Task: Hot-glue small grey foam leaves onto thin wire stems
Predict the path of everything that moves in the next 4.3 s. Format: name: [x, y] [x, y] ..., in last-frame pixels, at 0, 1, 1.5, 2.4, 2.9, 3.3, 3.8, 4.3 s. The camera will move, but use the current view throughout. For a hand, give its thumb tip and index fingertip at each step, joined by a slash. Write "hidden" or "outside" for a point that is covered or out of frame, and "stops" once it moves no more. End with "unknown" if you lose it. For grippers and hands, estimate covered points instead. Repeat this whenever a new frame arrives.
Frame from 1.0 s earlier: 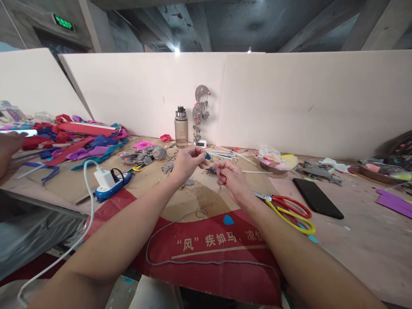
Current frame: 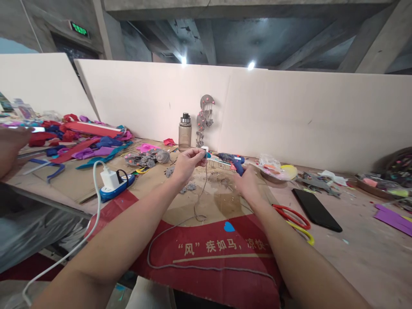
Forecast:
blue hot glue gun: [224, 174] [225, 159] stops

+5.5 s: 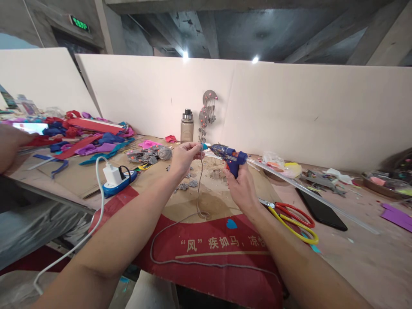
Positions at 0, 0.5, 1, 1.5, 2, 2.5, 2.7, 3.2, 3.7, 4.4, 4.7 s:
small teal foam piece: [205, 147] [209, 152] [216, 160] [219, 161] [220, 162] [220, 162] [219, 162] [219, 163] [220, 164] [224, 168] [221, 167]
blue hot glue gun: [230, 156] [226, 171] [221, 175] stops
left hand: [204, 144]/[201, 148] [207, 151]/[207, 154] [210, 160]/[215, 160] [218, 160]/[216, 162] [219, 161]/[217, 163] [220, 160]/[218, 162] [217, 159]/[215, 162] [217, 161]/[215, 163] [220, 161]/[217, 163] [225, 168]/[224, 166] [223, 165]/[219, 168]
right hand: [227, 169]/[228, 162] [222, 177]/[227, 179] [222, 163]/[227, 162] [223, 163]/[224, 165] [224, 163]/[226, 166] [224, 163]/[226, 166] [224, 163]/[225, 167] [224, 163]/[221, 164] [224, 163]/[222, 165] [226, 167]/[225, 170] [223, 169]/[224, 164]

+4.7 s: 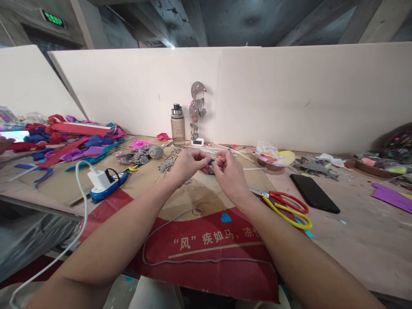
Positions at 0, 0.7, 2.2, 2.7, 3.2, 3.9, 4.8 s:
small teal foam piece: [212, 161] [210, 158] [192, 143] stops
blue hot glue gun: [210, 170] [210, 170] [223, 151] [222, 146] [220, 147] stops
left hand: [214, 160]/[211, 163] [211, 156]/[208, 160] [192, 141]/[189, 144] [190, 140]/[188, 144] [192, 141]/[189, 145] stops
right hand: [214, 163]/[215, 158] [216, 160]/[215, 162] [223, 164]/[224, 160] [218, 161]/[221, 150] stops

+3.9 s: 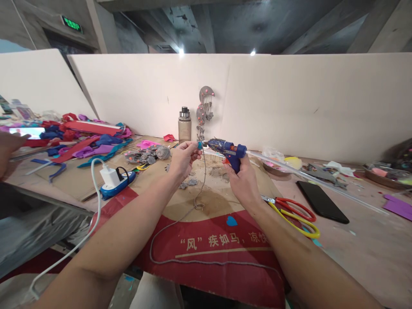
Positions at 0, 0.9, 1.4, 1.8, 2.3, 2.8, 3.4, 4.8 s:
small teal foam piece: [200, 145] [201, 145] [200, 145] [200, 146] [214, 155] [216, 156] [217, 159] [219, 162]
blue hot glue gun: [229, 150] [227, 150] [227, 150] [231, 149] [224, 169] [219, 172] stops
left hand: [200, 143]/[196, 147] [202, 143]/[197, 146] [200, 143]/[197, 146] [201, 143]/[196, 146] [212, 156]/[213, 156] [215, 156]/[214, 154] [218, 158]/[218, 159] [220, 159]/[217, 162]
right hand: [227, 163]/[229, 153] [227, 164]/[229, 154] [227, 164]/[229, 153] [228, 163]/[231, 154] [226, 172]/[234, 171] [218, 160]/[224, 159] [221, 159]/[221, 161] [222, 160]/[220, 163]

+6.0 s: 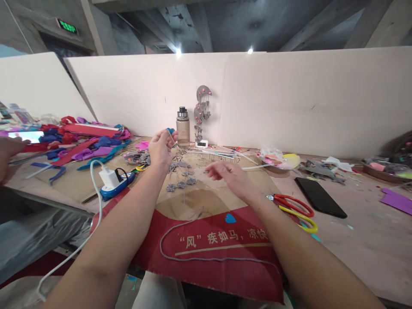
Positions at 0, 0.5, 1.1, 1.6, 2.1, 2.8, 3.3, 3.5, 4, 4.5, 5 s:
small teal foam piece: [171, 131] [199, 142] [198, 142] [199, 142] [200, 143] [200, 144] [200, 143] [200, 143] [200, 143] [199, 141] [199, 145]
blue hot glue gun: hidden [222, 170] [232, 143] [222, 150] [220, 150] [219, 150] [219, 151] [219, 151] [221, 151] [221, 151] [233, 151]
left hand: [169, 128]/[166, 131] [198, 140]/[196, 142] [198, 142]/[196, 143] stops
right hand: [217, 163]/[209, 172] [232, 175]/[232, 175] [225, 159]/[226, 154] [219, 165]/[218, 163] [219, 166]/[218, 164] [218, 166]/[217, 166] [217, 167]/[218, 167] [217, 166]/[217, 166] [218, 166]/[218, 166] [218, 166]/[218, 166] [229, 159]/[229, 162]

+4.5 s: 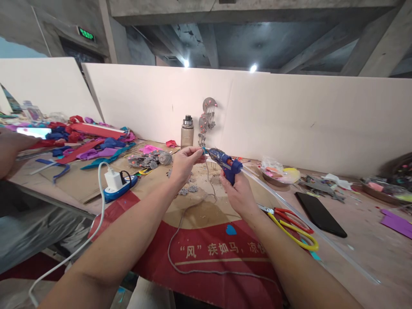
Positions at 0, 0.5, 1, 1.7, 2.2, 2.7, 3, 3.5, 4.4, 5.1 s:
small teal foam piece: [205, 150] [204, 154] [213, 161] [215, 165] [217, 164] [218, 166] [219, 166] stops
blue hot glue gun: [225, 161] [237, 162] [225, 180] [220, 180] stops
left hand: [204, 150]/[202, 152] [204, 152]/[202, 154] [211, 161]/[212, 161] [212, 165]/[216, 165] [215, 164]/[214, 165] [217, 166]/[215, 167] [218, 167]/[216, 168] stops
right hand: [221, 176]/[222, 176] [232, 170]/[232, 172] [231, 172]/[236, 172] [215, 170]/[219, 168] [219, 166]/[223, 167] stops

